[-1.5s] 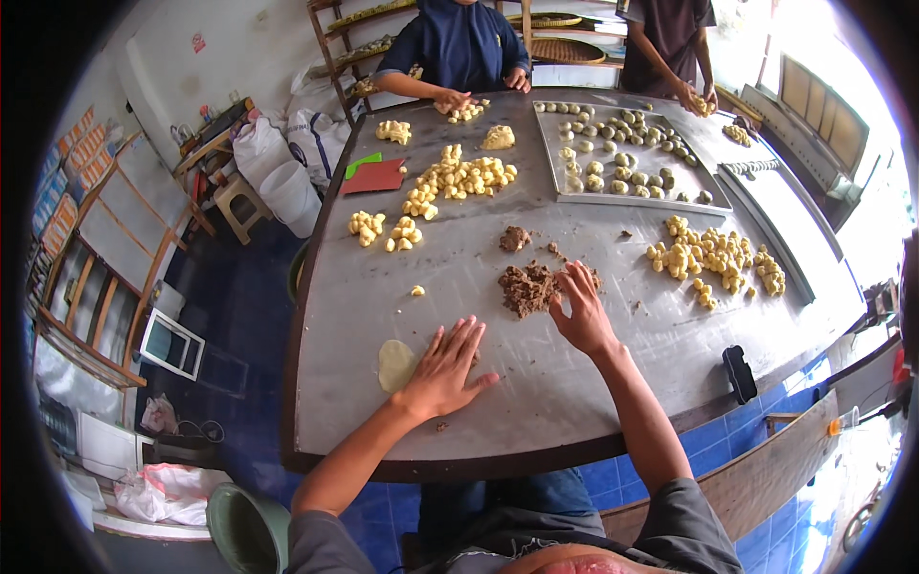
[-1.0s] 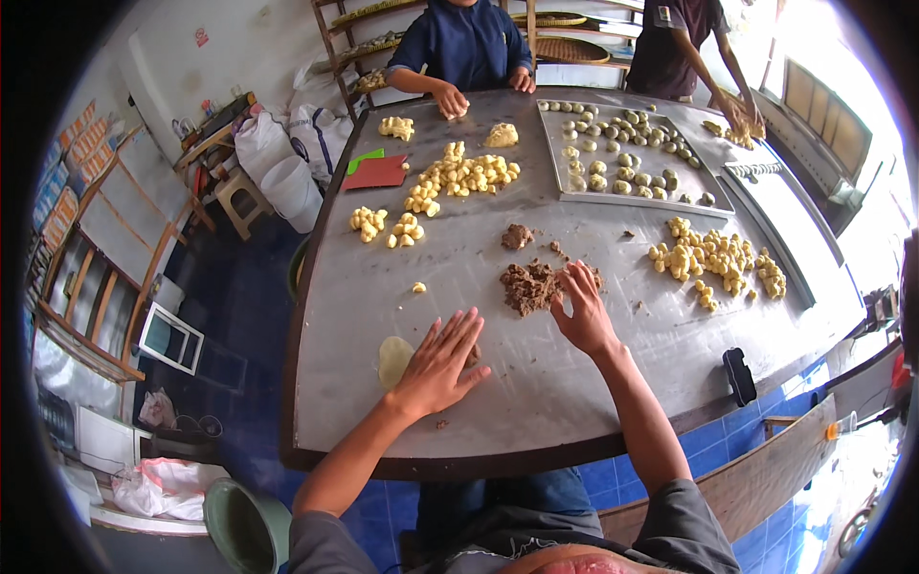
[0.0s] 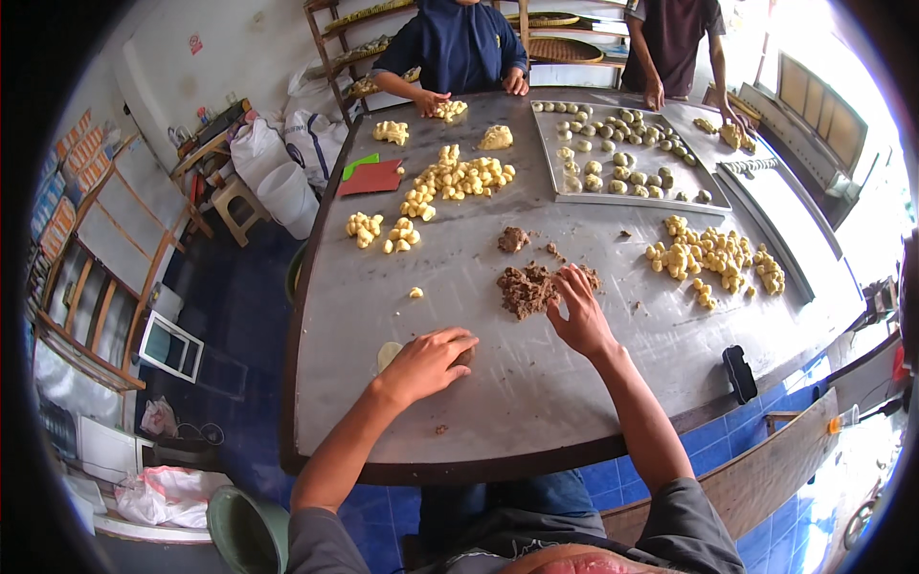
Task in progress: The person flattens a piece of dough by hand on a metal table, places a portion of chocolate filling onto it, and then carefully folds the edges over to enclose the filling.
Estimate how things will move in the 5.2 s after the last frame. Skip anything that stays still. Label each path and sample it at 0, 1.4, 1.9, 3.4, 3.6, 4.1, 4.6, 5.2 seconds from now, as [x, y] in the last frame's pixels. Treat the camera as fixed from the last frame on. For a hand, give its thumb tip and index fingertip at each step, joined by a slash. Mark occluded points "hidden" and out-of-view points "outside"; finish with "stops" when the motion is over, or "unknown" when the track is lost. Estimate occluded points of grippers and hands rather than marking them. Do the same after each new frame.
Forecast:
left hand: [466, 362]/[474, 339] [463, 353]/[472, 330] [468, 350]/[472, 337] [445, 366]/[432, 301] [445, 367]/[436, 307] [461, 350]/[440, 309] [462, 355]/[440, 310] [467, 367]/[466, 338]
right hand: [551, 304]/[553, 279] [554, 300]/[555, 275] [561, 294]/[563, 272] [455, 363]/[450, 359] [455, 376]/[446, 349] [484, 353]/[494, 297] [492, 346]/[497, 294] [493, 353]/[489, 308]

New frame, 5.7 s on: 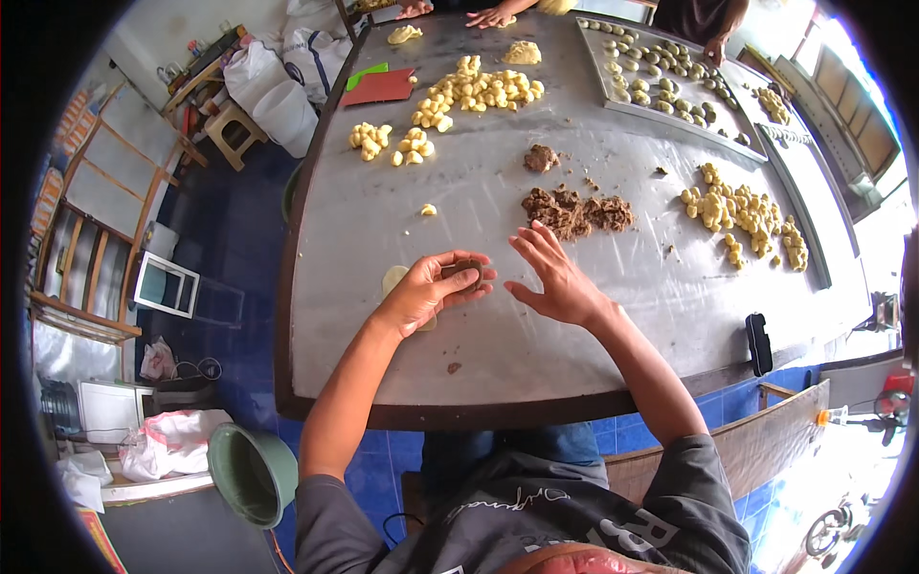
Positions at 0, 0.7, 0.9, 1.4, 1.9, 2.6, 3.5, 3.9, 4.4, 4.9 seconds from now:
chocolate filling ball: [462, 276] [489, 292] [488, 298] [478, 293] [369, 280] [403, 299] stops
left hand: [474, 269]/[486, 259] [505, 304]/[507, 254] [514, 313]/[516, 258] [504, 300]/[508, 258] [394, 275]/[398, 263] [417, 314]/[414, 284] [387, 271]/[387, 254] [394, 270]/[390, 269] [393, 271]/[387, 268] [396, 273]/[394, 272]
right hand: [511, 288]/[510, 237] [492, 316]/[482, 287] [492, 321]/[480, 296] [489, 321]/[483, 279] [501, 292]/[499, 243] [509, 286]/[502, 242] stops

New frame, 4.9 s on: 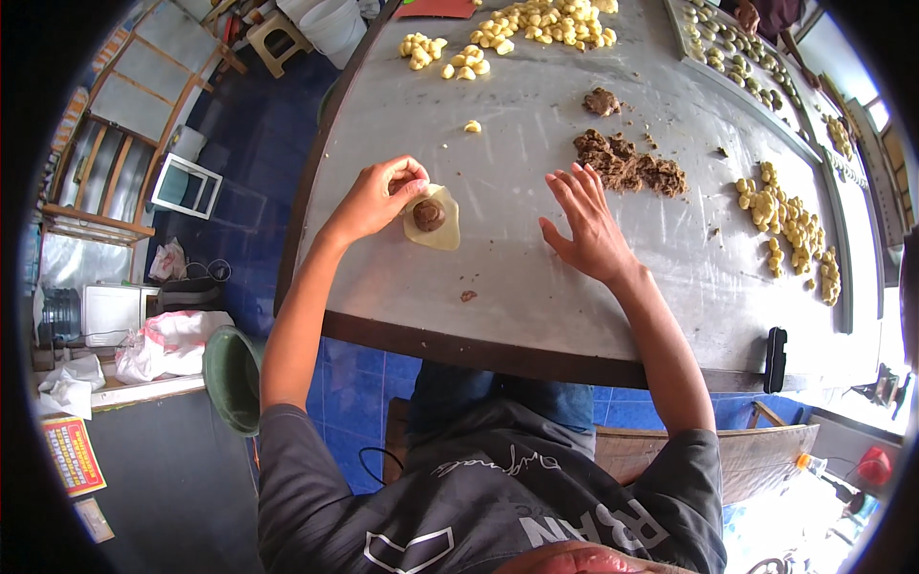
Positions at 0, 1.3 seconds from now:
left hand: [425, 185]/[423, 184] [434, 226]/[418, 170]

